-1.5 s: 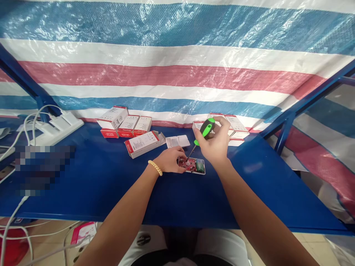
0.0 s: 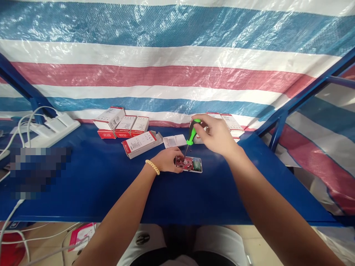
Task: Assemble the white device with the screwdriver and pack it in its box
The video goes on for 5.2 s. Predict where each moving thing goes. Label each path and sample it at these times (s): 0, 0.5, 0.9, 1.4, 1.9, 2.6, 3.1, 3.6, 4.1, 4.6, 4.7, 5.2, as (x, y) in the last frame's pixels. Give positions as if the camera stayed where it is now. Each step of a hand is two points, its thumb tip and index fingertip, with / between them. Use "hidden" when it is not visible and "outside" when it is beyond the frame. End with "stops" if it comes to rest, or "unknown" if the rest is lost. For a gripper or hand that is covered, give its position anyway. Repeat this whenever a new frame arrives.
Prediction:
green and black screwdriver: (192, 136) (198, 140) (192, 144) (196, 148) (197, 147) (197, 147) (196, 146) (195, 143) (196, 143) (194, 142) (196, 143) (193, 144)
white device base with red circuit board: (189, 164) (189, 164) (189, 164) (189, 163) (188, 160) (187, 159) stops
right hand: (196, 124)/(191, 120) (194, 126)/(202, 131) (190, 138)/(196, 139) (192, 135)/(206, 142) (196, 140)/(206, 138) (199, 141)/(207, 138) (200, 141)/(201, 137) (196, 132)/(202, 132) (193, 130)/(206, 133) (200, 139)/(197, 138) (198, 136)/(201, 135) (191, 131)/(200, 135)

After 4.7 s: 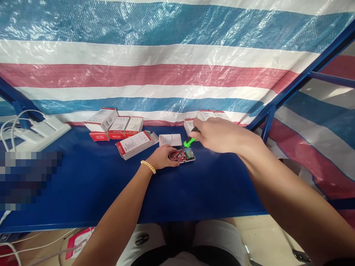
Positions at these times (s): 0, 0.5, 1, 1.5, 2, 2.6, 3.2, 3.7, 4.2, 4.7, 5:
green and black screwdriver: (190, 141) (187, 142) (185, 140) (184, 139) (183, 141) (191, 139) (186, 139) (187, 140) (188, 138) (185, 139) (187, 136)
right hand: (192, 134)/(194, 132) (185, 129)/(194, 133) (184, 130)/(191, 128) (187, 134)/(184, 130) (175, 126)/(186, 129) (197, 136)/(190, 134) (183, 130)/(192, 132) (181, 126)/(191, 129) (186, 132)/(193, 132) (183, 126)/(192, 130) (190, 129)/(189, 128)

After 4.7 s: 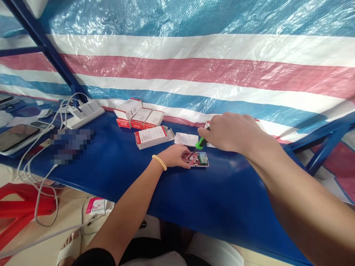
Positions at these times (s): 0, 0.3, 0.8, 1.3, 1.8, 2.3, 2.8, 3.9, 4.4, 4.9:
green and black screwdriver: (201, 142) (204, 139) (203, 142) (198, 138) (210, 139) (242, 151) (247, 156) (239, 154) (239, 154) (237, 157)
left hand: (192, 168)/(190, 154) (191, 167)/(191, 154) (192, 167)/(191, 154) (192, 167)/(191, 154) (192, 168)/(191, 154) (191, 167)/(191, 153) (189, 167)/(192, 153) (189, 168)/(190, 152) (182, 148)/(185, 142) (175, 143)/(179, 141)
right hand: (201, 127)/(212, 133) (209, 132)/(209, 130) (203, 127)/(214, 132) (200, 127)/(204, 127) (219, 124)/(227, 139) (258, 146)/(260, 151) (262, 151)/(263, 155) (253, 148)/(256, 155) (254, 149)/(256, 154) (239, 156)/(244, 158)

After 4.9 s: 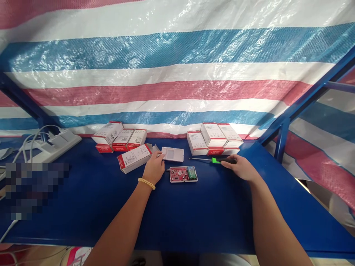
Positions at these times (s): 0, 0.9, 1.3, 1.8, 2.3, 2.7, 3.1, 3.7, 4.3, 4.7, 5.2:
white device base with red circuit board: (183, 174) (183, 174) (182, 177) (183, 174) (184, 172) (183, 171) (182, 167) (182, 166) (181, 173) (181, 172) (176, 166)
white device cover: (172, 154) (187, 168) (184, 168) (184, 168) (183, 166) (183, 166) (182, 162) (183, 161) (181, 176) (181, 175) (176, 168)
left hand: (162, 160)/(166, 156) (176, 157)/(178, 159) (173, 185)/(173, 155) (174, 176)/(171, 147) (176, 176)/(176, 153) (174, 171)/(176, 158) (173, 163)/(171, 157) (172, 159)/(173, 162) (177, 167)/(178, 164) (183, 181)/(181, 162) (176, 174)/(174, 154)
right hand: (221, 160)/(226, 161) (187, 175)/(188, 155) (185, 177)/(185, 158) (185, 179)/(185, 162) (186, 180)/(185, 162) (185, 176)/(184, 160) (186, 172)/(185, 158) (188, 168)/(189, 166) (187, 169)/(196, 177) (207, 158)/(212, 162) (219, 162)/(218, 159)

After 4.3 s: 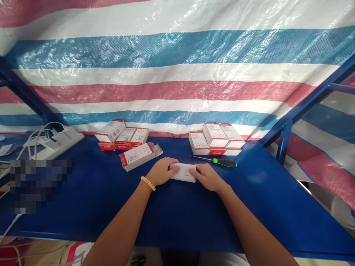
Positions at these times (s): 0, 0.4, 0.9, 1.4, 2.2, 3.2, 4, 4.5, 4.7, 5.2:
green and black screwdriver: (221, 162) (221, 162) (222, 160) (214, 157) (211, 161) (211, 161) (212, 161) (215, 161) (216, 162) (231, 160)
white device base with red circuit board: (183, 172) (182, 171) (178, 165) (178, 166) (178, 167) (179, 168) (179, 168) (179, 166) stops
white device cover: (183, 175) (182, 174) (177, 167) (179, 169) (179, 170) (179, 171) (179, 170) (179, 169) (178, 169) (176, 167)
left hand: (179, 166)/(180, 163) (184, 180)/(183, 161) (178, 173)/(175, 153) (181, 163)/(178, 158) (180, 162)/(176, 164) (178, 164)/(173, 167) (179, 165)/(174, 167) (181, 166)/(176, 167) (182, 169)/(176, 163) (180, 171)/(176, 155)
right hand: (189, 168)/(197, 177) (209, 157)/(214, 162) (221, 162)/(220, 159) (214, 160)/(212, 155) (210, 163)/(209, 157) (211, 164)/(209, 157) (212, 163)/(212, 154) (215, 157)/(217, 152) (213, 155)/(217, 151) (227, 149)/(232, 150)

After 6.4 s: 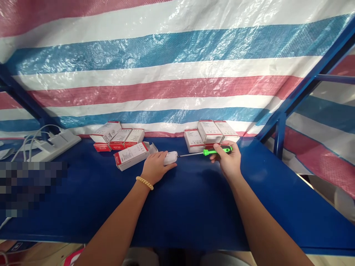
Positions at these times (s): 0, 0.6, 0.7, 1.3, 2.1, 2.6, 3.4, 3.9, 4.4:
green and black screwdriver: (212, 151) (206, 156) stops
left hand: (175, 164)/(169, 153) (165, 162)/(163, 153) (165, 161)/(163, 153) (163, 162)/(162, 154) (167, 163)/(164, 154) (167, 162)/(163, 154) (167, 163)/(163, 154) (168, 164)/(163, 153) (166, 161)/(163, 151)
right hand: (214, 144)/(221, 144) (211, 147)/(214, 156) (211, 147)/(215, 160) (211, 148)/(215, 160) (214, 147)/(215, 162) (214, 147)/(222, 164) (213, 151)/(213, 154) (217, 147)/(214, 155) (214, 148)/(211, 157)

